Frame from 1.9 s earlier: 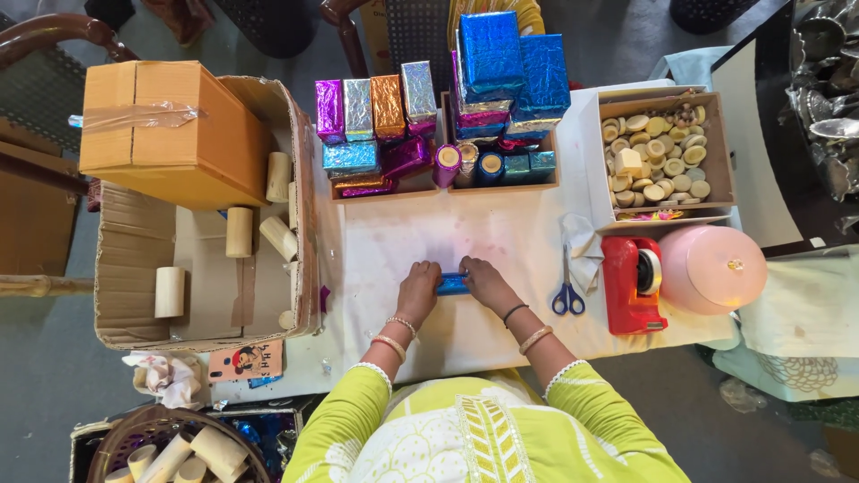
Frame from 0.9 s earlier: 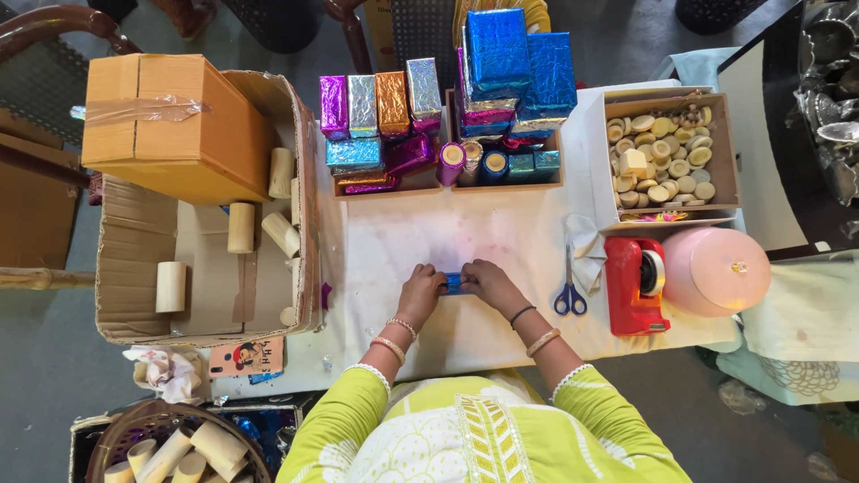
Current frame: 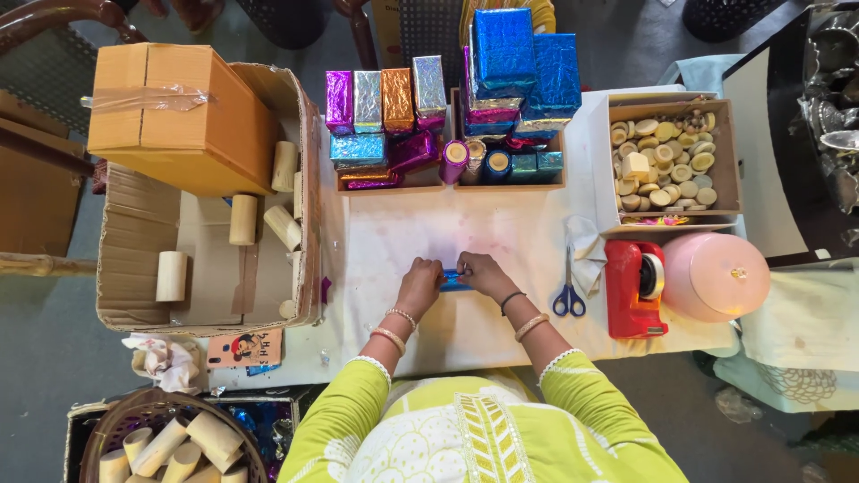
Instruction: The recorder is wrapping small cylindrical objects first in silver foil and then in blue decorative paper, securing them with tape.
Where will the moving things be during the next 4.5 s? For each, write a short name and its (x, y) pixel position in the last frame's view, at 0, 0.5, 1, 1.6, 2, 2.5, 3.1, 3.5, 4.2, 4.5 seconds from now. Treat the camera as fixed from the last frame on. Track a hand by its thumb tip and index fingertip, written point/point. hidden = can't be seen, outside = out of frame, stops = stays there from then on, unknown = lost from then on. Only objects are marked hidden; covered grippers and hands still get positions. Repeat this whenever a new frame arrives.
left hand: (441, 279)/(438, 277) (443, 285)/(434, 275) (424, 287)/(436, 274) (443, 303)/(454, 279) (442, 296)/(454, 275) stops
right hand: (460, 280)/(462, 272) (459, 282)/(462, 270) (458, 286)/(461, 272) (460, 282)/(466, 269) (533, 258)/(545, 251) (662, 316)/(666, 314) (660, 317)/(666, 315) (670, 319)/(678, 317) (659, 323)/(660, 326) (619, 333)/(619, 336)

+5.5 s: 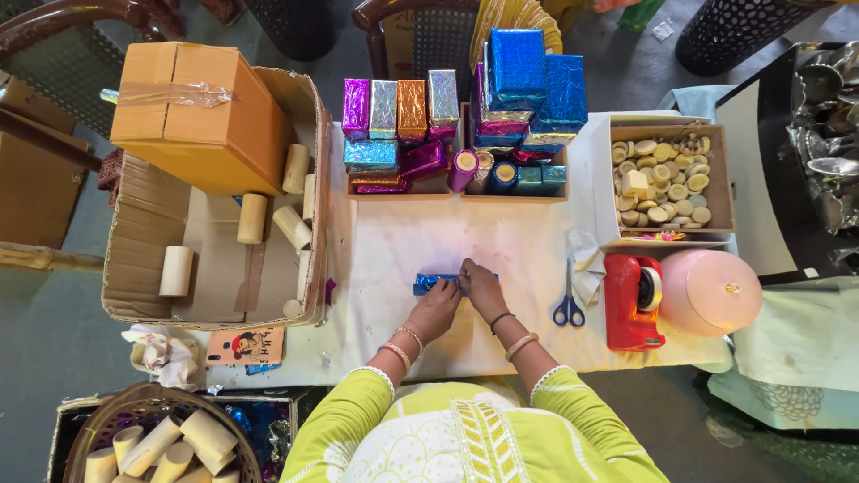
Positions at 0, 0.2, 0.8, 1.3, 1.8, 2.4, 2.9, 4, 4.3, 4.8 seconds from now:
blue foil-wrapped cylinder: (451, 283) (451, 283) (452, 283) (453, 284) (460, 282) (486, 260) (474, 262) stops
left hand: (448, 306)/(454, 291) (448, 306)/(456, 290) (451, 308)/(457, 291) (453, 307)/(460, 289) (455, 294)/(462, 271) (476, 277)/(468, 243) (476, 274)/(475, 251) (472, 264)/(475, 252) (472, 261)/(476, 251) (475, 265)/(466, 256)
right hand: (460, 276)/(465, 273) (462, 278)/(466, 273) (468, 276)/(478, 270) (472, 264)/(479, 265) (509, 312)/(508, 313) (473, 275)/(481, 252) (472, 280)/(476, 250) (481, 269)/(484, 252) (479, 267)/(480, 254) (484, 263)/(486, 237)

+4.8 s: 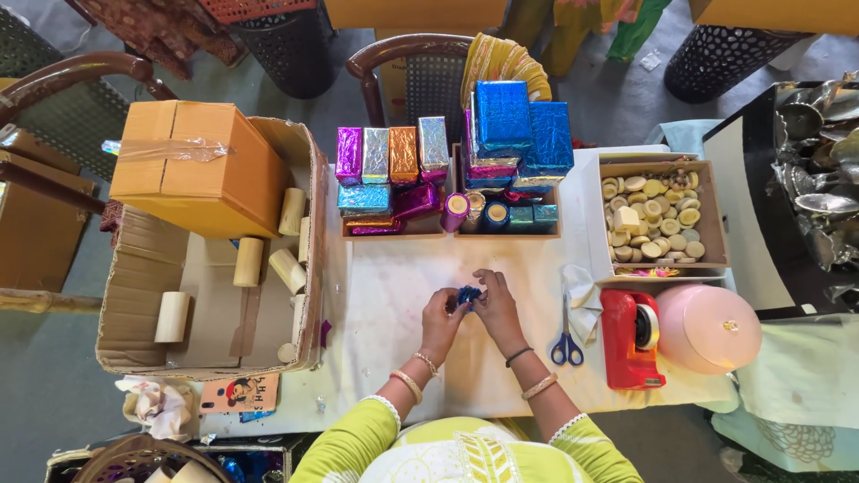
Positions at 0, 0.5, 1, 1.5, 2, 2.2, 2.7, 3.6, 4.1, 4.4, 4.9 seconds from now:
left hand: (467, 304)/(458, 294) (463, 296)/(458, 293) (468, 302)/(465, 291) (464, 299)/(463, 290) (465, 301)/(466, 296) (468, 302)/(464, 291) (467, 297)/(466, 293) (464, 305)/(472, 290) (453, 313)/(469, 288) (450, 308)/(473, 288) (459, 303)/(472, 281)
right hand: (476, 302)/(477, 276) (474, 300)/(472, 280) (476, 296)/(474, 285) (476, 299)/(472, 287) (478, 301)/(472, 290) (476, 299)/(474, 291) (475, 300)/(479, 294) (479, 309)/(475, 297) (485, 320)/(478, 295) (486, 319)/(476, 296) (488, 295)/(486, 279)

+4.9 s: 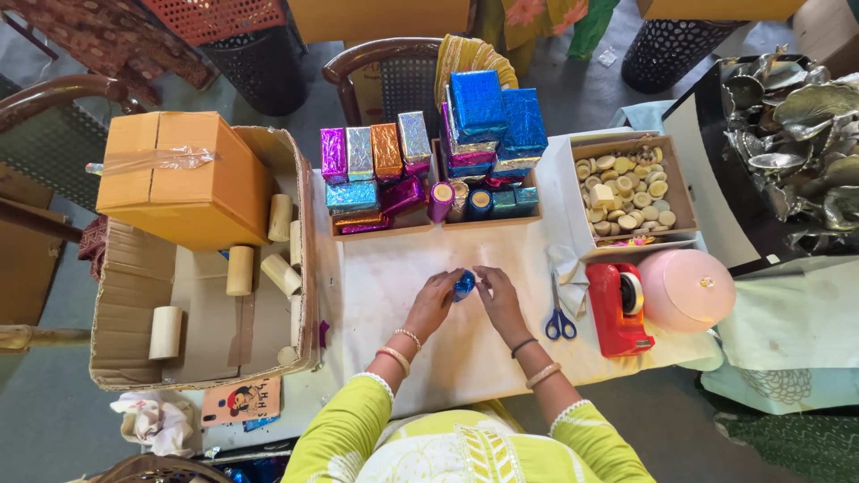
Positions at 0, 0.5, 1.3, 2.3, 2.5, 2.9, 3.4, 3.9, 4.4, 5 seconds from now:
left hand: (451, 294)/(462, 270) (456, 286)/(451, 279) (459, 293)/(461, 271) (456, 282)/(453, 277) (455, 282)/(453, 280) (454, 284)/(457, 275) (459, 290)/(463, 278) (457, 299)/(466, 282) (457, 306)/(468, 288) (456, 289)/(457, 281)

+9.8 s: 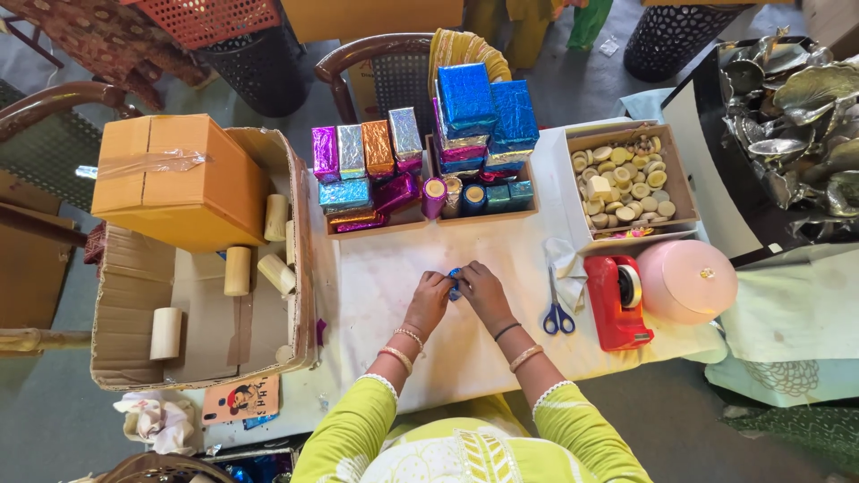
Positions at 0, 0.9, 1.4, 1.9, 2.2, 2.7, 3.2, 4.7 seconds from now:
left hand: (446, 292)/(453, 285) (444, 297)/(455, 281) (444, 294)/(454, 284) (440, 293)/(454, 282) (441, 296)/(452, 286) (437, 299)/(449, 287) (438, 301)/(450, 284) (445, 310)/(451, 285)
right hand: (459, 283)/(459, 276) (465, 307)/(458, 286) (552, 326)/(558, 311) (637, 330)/(646, 319) (632, 320)/(635, 320) (635, 327)/(637, 327) (627, 341)/(629, 342) (454, 275)/(457, 271)

